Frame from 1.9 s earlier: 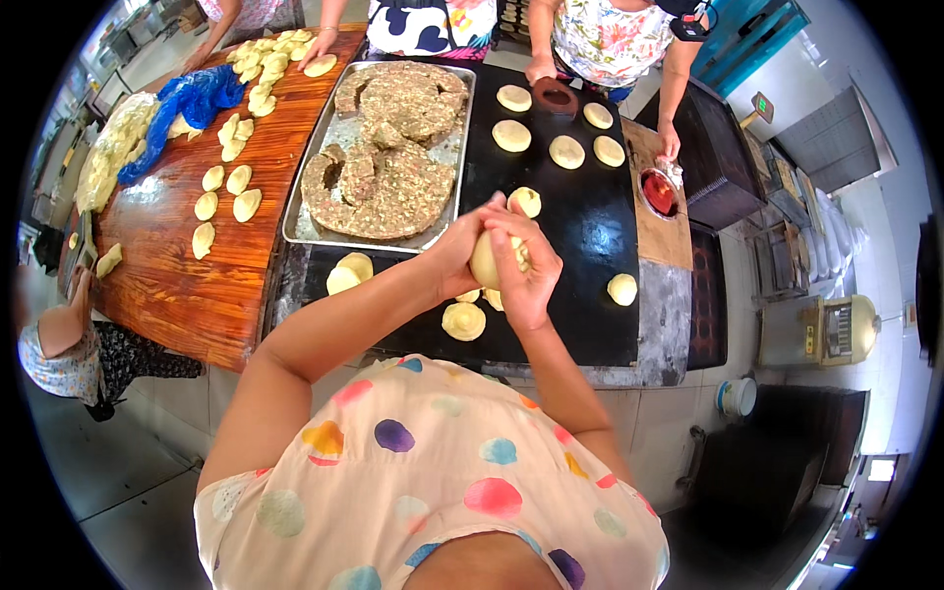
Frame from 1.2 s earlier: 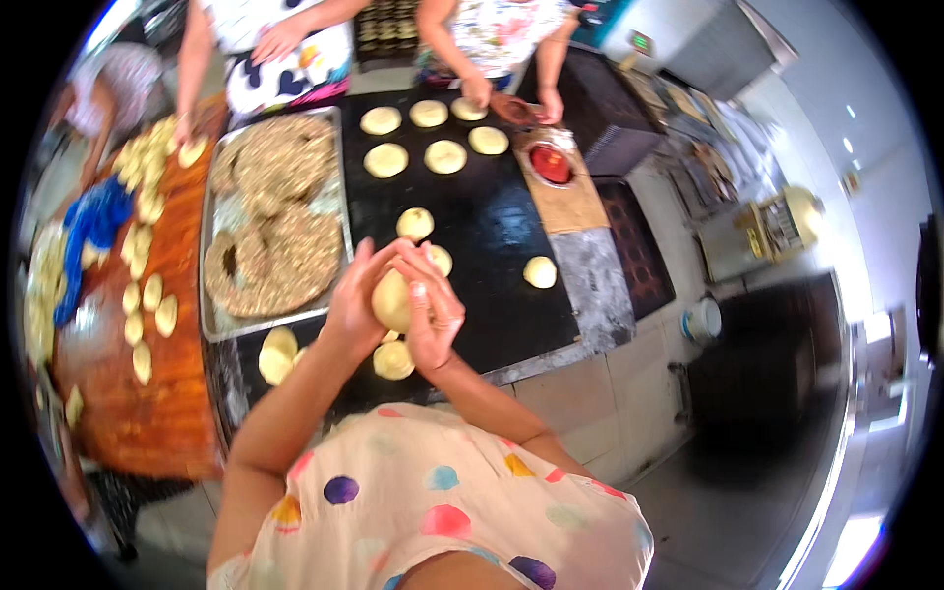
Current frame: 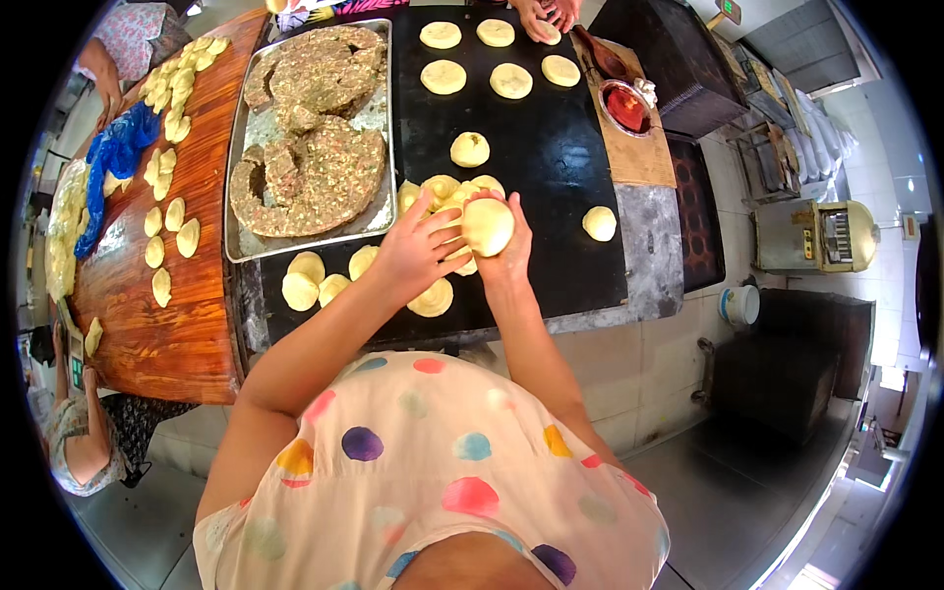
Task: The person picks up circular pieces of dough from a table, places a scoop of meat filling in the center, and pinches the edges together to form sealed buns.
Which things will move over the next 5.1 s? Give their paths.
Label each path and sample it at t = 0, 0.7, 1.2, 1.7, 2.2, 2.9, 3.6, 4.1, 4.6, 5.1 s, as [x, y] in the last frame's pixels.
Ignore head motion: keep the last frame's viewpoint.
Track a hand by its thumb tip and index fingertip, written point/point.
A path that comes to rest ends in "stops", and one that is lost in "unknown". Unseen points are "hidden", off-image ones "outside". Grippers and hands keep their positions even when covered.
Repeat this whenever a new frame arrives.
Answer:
sealed dough bun: [487, 226] [553, 133] stops
sealed dough bun: [599, 223] [599, 223] [599, 223] [599, 223] [599, 223] [593, 224] [504, 152] stops
round dough piece: [467, 198] [467, 198] [462, 197] [516, 235] [538, 263] stops
left hand: [420, 198]/[461, 212] [381, 283]/[393, 286] [397, 269]/[408, 275] [366, 273]/[378, 278] [384, 269]/[395, 275] unknown
right hand: [514, 196]/[490, 195] [551, 158]/[555, 161] [456, 202]/[475, 213] [529, 233]/[536, 219] [537, 232]/[558, 220] [585, 240]/[595, 201] [538, 187]/[552, 176] [539, 218]/[566, 203] [540, 234]/[566, 218] [558, 247]/[571, 247]

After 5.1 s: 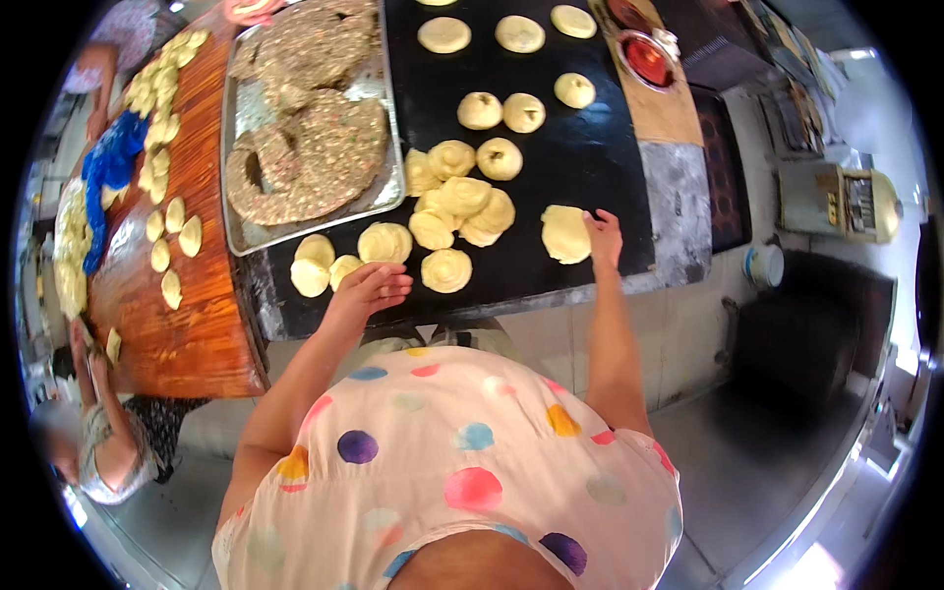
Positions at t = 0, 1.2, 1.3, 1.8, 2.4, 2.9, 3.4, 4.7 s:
round dough piece: [566, 235] [251, 271] [252, 266] [261, 214] [282, 192] [379, 187] [415, 189] [376, 184]
scoop of meat filling: hidden [304, 143] [307, 140] [261, 173] [280, 193] [381, 182] [414, 188] [377, 177]
left hand: [387, 267]/[403, 270] [225, 257]/[239, 250] [227, 252]/[241, 244] [232, 193]/[258, 182] [280, 171]/[295, 166] [364, 164]/[374, 156] [393, 158]/[414, 157] [365, 129]/[391, 151]
right hand: [585, 214]/[599, 213] [292, 162]/[326, 128] [297, 162]/[327, 133] [248, 193]/[268, 154] [278, 189]/[285, 149] [412, 156]/[393, 142] [445, 157]/[434, 146] [376, 146]/[373, 140]

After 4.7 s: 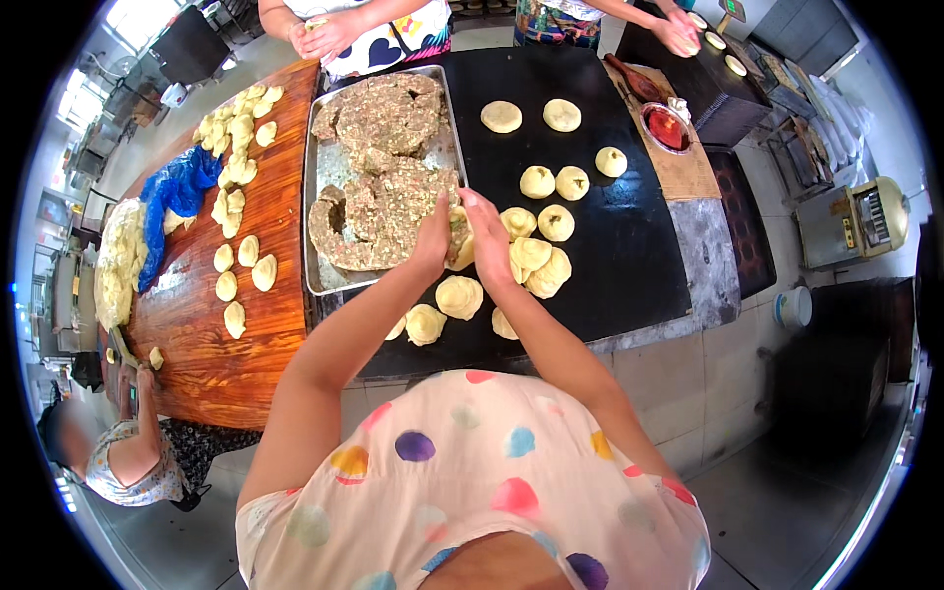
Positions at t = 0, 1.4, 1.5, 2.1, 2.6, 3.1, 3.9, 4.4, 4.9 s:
round dough piece: [459, 236] [390, 228] [394, 227] [354, 240] [403, 234] [428, 250] [466, 242] [475, 250] [471, 251]
scoop of meat filling: [459, 232] [396, 227] [392, 227] [398, 230] [404, 233] [427, 251] [463, 242] [479, 244] [468, 248]
left hand: [447, 191]/[466, 212] [386, 204]/[408, 218] [374, 194]/[403, 204] [349, 219]/[366, 220] [364, 199]/[407, 209] [418, 210]/[445, 228] [439, 197]/[477, 213] [468, 217]/[483, 215] [476, 247]/[485, 223]
right hand: [464, 202]/[456, 200] [394, 205]/[389, 206] [410, 192]/[395, 197] [352, 215]/[351, 214] [426, 201]/[403, 206] [446, 219]/[432, 217] [500, 204]/[470, 197] [487, 226]/[481, 203] [453, 292]/[484, 193]

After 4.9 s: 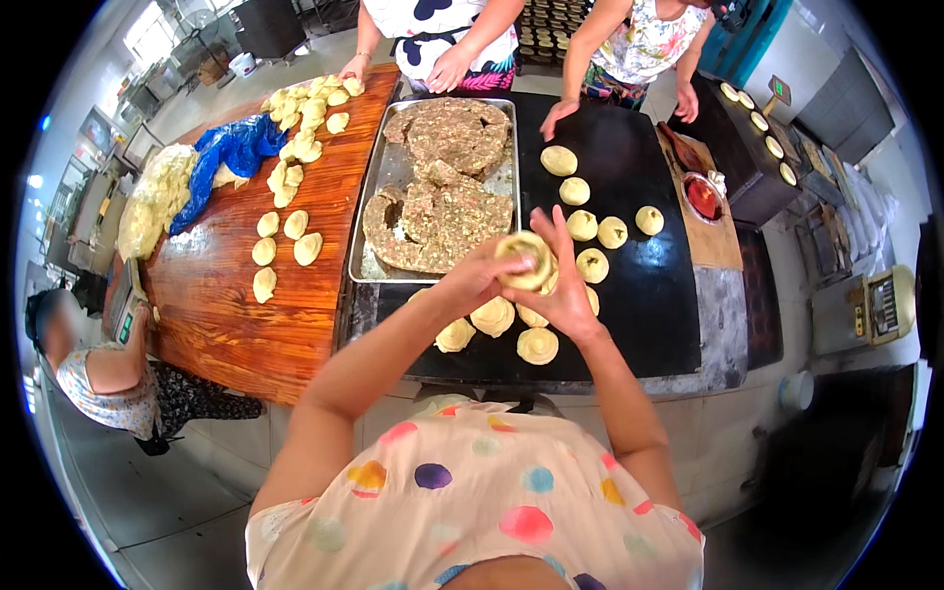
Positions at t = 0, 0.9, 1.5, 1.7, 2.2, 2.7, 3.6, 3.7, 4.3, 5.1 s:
round dough piece: [525, 263] [559, 260] [558, 257] [533, 246] [525, 265] [547, 269] [545, 282] [543, 287] [541, 317] [651, 164]
scoop of meat filling: [524, 260] [562, 265] hidden hidden hidden [554, 266] hidden hidden hidden hidden
left hand: [531, 260]/[540, 243] [557, 242]/[571, 232] [513, 178]/[558, 200] [512, 200]/[553, 211] [517, 225]/[551, 227] [564, 265]/[582, 248] [554, 239]/[574, 256] [554, 238]/[576, 253] [545, 254]/[568, 279] [481, 274]/[495, 285]
right hand: [502, 295]/[548, 214] [536, 260]/[551, 220] [533, 244]/[543, 219] [528, 235]/[536, 216] [517, 256]/[527, 242] [524, 264]/[541, 233] [525, 271]/[528, 234] [530, 270]/[532, 239] [537, 289]/[543, 269] [660, 154]/[659, 149]

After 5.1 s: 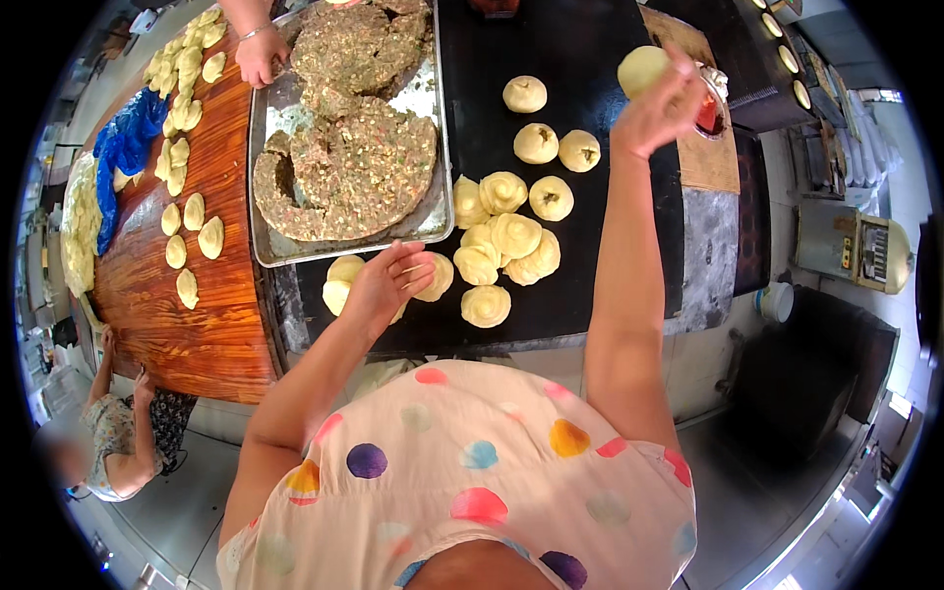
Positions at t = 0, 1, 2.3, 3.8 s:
round dough piece: [645, 74] [578, 110] stops
round dough piece: [515, 235] [513, 232] [603, 294] [597, 284]
left hand: [400, 240]/[423, 245] [447, 264]/[458, 269] [497, 281]/[503, 285] [486, 297]/[493, 303]
right hand: [665, 70]/[663, 59] [503, 217]/[535, 199] [621, 271]/[637, 268] [610, 269]/[640, 265]

